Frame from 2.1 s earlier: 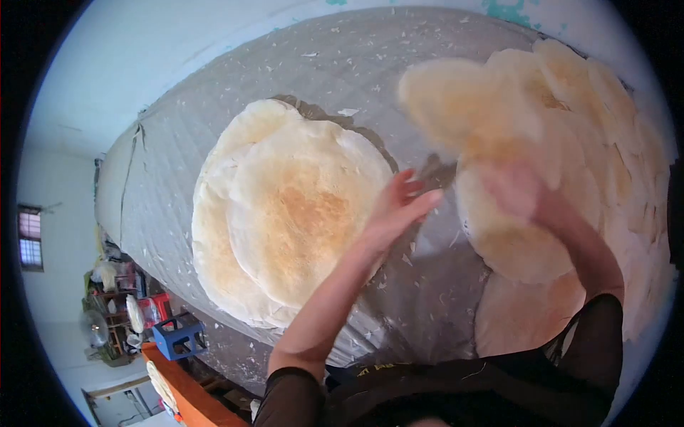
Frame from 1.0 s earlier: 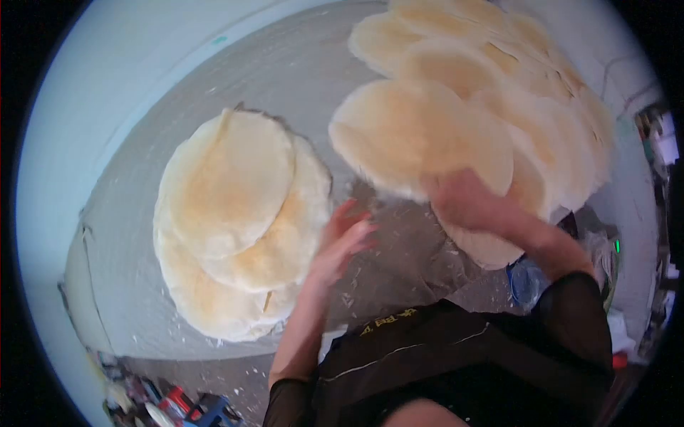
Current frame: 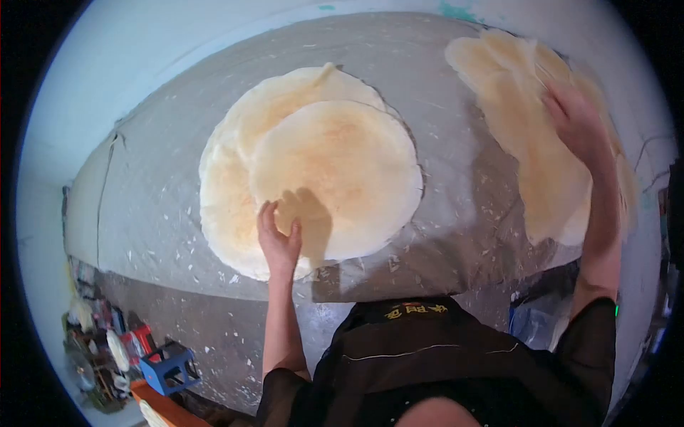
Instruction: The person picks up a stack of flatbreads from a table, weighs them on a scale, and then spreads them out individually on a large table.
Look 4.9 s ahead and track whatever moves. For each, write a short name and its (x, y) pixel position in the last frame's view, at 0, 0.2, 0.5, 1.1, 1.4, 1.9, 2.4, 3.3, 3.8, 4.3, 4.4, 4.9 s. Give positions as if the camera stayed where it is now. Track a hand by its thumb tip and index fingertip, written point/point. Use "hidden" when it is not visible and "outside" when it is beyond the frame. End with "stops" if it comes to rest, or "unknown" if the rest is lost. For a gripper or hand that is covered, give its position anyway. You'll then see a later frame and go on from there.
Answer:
round flatbread: (518, 112) (324, 32) (249, 155) (232, 155) (232, 155) (232, 155) (232, 155) (232, 155) (232, 155) hidden hidden hidden
round flatbread: hidden hidden hidden (511, 109) (511, 109) (509, 109) (525, 103) (408, 113) (293, 191) (325, 217) (325, 217) hidden
round flatbread: hidden hidden (561, 185) (561, 185) (570, 179) (600, 126) (568, 171) (569, 163) (463, 50) (300, 116) stops
round flatbread: hidden hidden hidden (488, 65) (488, 65) (488, 65) (488, 65) (488, 65) (488, 65) (488, 65) (488, 65) (497, 79)
left hand: (296, 222)/(277, 203) (290, 243)/(271, 225) (263, 277)/(245, 264) (381, 216)/(375, 202) (517, 160)/(513, 159) (507, 136)/(492, 130) (528, 119)/(523, 119) (345, 83)/(339, 81) (231, 236)/(226, 235) (311, 158)/(283, 133) (329, 160)/(305, 135) (403, 184)/(376, 162)
right hand: (544, 101)/(542, 94) (334, 92)/(328, 86) (272, 202)/(270, 197) (503, 168)/(506, 159) (551, 203)/(552, 190) (598, 144)/(597, 140) (548, 198)/(556, 180) (585, 181)/(585, 170) (407, 5)/(400, 1) (384, 138)/(378, 120) (431, 130)/(429, 118) (526, 105)/(525, 111)

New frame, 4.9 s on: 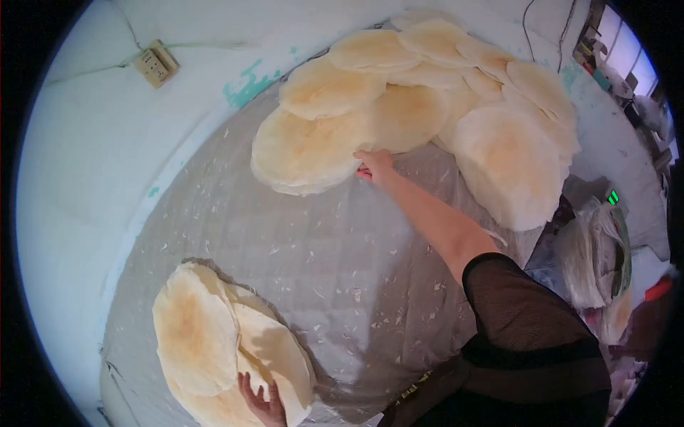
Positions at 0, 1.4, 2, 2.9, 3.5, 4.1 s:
round flatbread: (310, 149) (366, 239) (234, 352) hidden hidden hidden
round flatbread: (508, 165) (513, 147) (438, 163) (222, 350) stops
left hand: (270, 382)/(244, 375) (351, 304)/(330, 286) (194, 410)/(190, 397) (237, 381)/(209, 373) (405, 275)/(356, 239) (402, 273)/(353, 237)
right hand: (355, 153)/(360, 158) (525, 191)/(516, 174) (445, 148)/(432, 129) (295, 339)/(285, 323) (405, 135)/(405, 139) (359, 81)/(364, 84)

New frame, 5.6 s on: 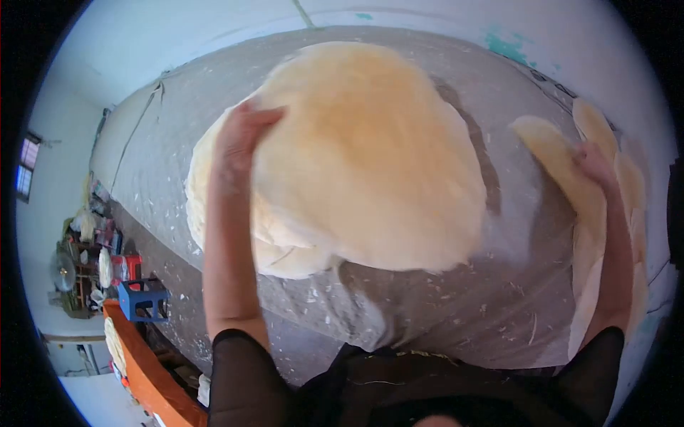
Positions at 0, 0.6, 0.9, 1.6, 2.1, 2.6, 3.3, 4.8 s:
round flatbread: (363, 160) (237, 194) (237, 194) hidden hidden hidden hidden hidden
round flatbread: (558, 160) (274, 79) (264, 125) stops
round flatbread: hidden hidden hidden (610, 324) (610, 324) (579, 331) (554, 315) (368, 197)
round flatbread: hidden hidden hidden (617, 317) (617, 317) (620, 313) (600, 315) (605, 194)
left hand: (283, 114)/(290, 102) (194, 245)/(185, 246) (246, 188)/(222, 165) (473, 267)/(478, 246) (547, 318)/(551, 304) (606, 324)/(602, 305) (564, 306)/(565, 297) (304, 164)/(315, 152)
right hand: (576, 155)/(578, 154) (265, 122)/(264, 115) (312, 150)/(312, 134) (600, 320)/(609, 317) (619, 322)/(624, 322) (611, 337)/(613, 313) (611, 330)/(612, 325) (625, 107)/(626, 98)

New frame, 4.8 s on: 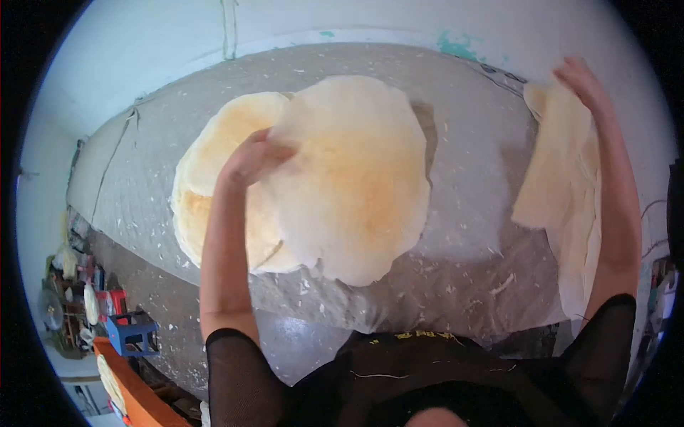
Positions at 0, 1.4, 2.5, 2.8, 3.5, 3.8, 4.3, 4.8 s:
round flatbread: (347, 176) (324, 209) (324, 209) (324, 209) (324, 209) (324, 209) (324, 209) hidden
round flatbread: (556, 149) (291, 131) (291, 131) (291, 131) (291, 131) (291, 131) (291, 131) hidden
bunch of round flatbreads: (558, 204) (558, 204) (523, 242) (520, 232) (506, 252) (515, 248) (546, 258) (319, 120)
round flatbread: hidden (575, 264) (585, 274) (573, 271) (567, 272) (585, 254) (508, 225) (270, 115)
left hand: (292, 151)/(300, 143) (444, 236)/(443, 216) (503, 261)/(504, 260) (501, 271)/(506, 254) (480, 222)/(485, 225) (470, 210)/(486, 218) (497, 217)/(498, 217) (248, 169)/(267, 143)
right hand: (557, 71)/(559, 64) (561, 293)/(571, 279) (557, 274)/(561, 263) (531, 275)/(534, 270) (540, 302)/(556, 293) (571, 283)/(576, 279) (512, 226)/(527, 218) (247, 160)/(249, 117)

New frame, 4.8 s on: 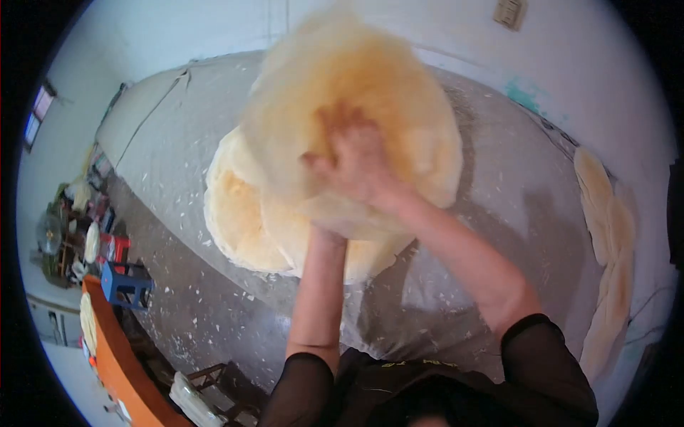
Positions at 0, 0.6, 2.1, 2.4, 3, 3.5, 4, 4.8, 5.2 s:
bunch of round flatbreads: (401, 144) (396, 224) hidden hidden hidden hidden hidden hidden hidden
round flatbread: (337, 117) (318, 161) stops
round flatbread: hidden hidden (564, 275) (566, 283) (585, 257) (585, 257) hidden hidden hidden
round flatbread: hidden hidden (633, 290) (599, 287) (572, 280) stops
round flatbread: (600, 347) (600, 347) (600, 347) (600, 347) (614, 303) (618, 300) (597, 310) (571, 276) (568, 271)
left hand: (313, 173)/(339, 151) (364, 263)/(379, 259) (548, 289)/(544, 284) (566, 287)/(563, 284) (494, 255)/(480, 236) (567, 290)/(567, 281) (579, 311)/(577, 305) (573, 279)/(576, 256) (561, 295)/(564, 267)
right hand: (319, 166)/(333, 119) (521, 264)/(524, 255) (616, 309)/(617, 309) (593, 323)/(597, 307) (601, 316)/(609, 303) (607, 308)/(608, 305) (606, 321)/(605, 318) (584, 289)/(584, 275) (621, 299)/(621, 298)

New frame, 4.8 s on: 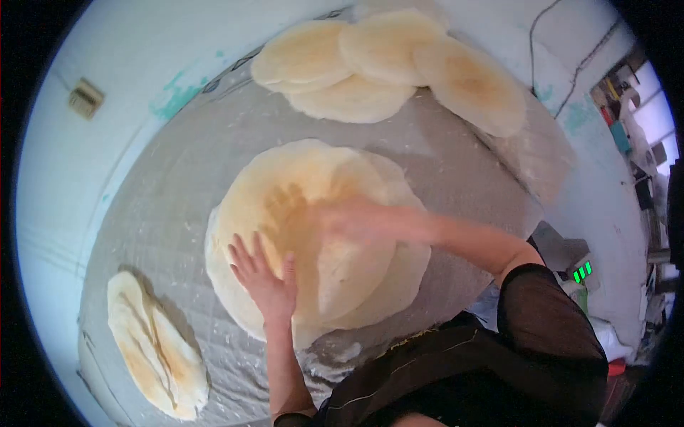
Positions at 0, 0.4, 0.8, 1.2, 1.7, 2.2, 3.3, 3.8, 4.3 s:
round flatbread: (470, 83) (469, 76) (409, 171) (333, 220) (228, 285) stops
round flatbread: (387, 48) (387, 48) (387, 48) (396, 45) (394, 43) (373, 150) (313, 219) stops
round flatbread: (299, 57) (299, 57) (299, 57) (299, 57) (299, 57) (299, 57) (299, 57) (299, 52) (336, 155)
left hand: (288, 258)/(254, 241) (330, 254)/(294, 229) (378, 225)/(357, 206) (263, 271)/(255, 256) (204, 268)/(187, 260) (369, 205)/(354, 184) (312, 242)/(276, 216) (320, 240)/(282, 213) (315, 197)/(311, 179)
right hand: (337, 227)/(320, 212) (477, 103)/(478, 100) (421, 190)/(415, 175) (412, 87)/(406, 69) (420, 74)/(415, 67) (401, 210)/(402, 200) (321, 115)/(317, 104) (329, 71)/(324, 66) (338, 204)/(323, 174)

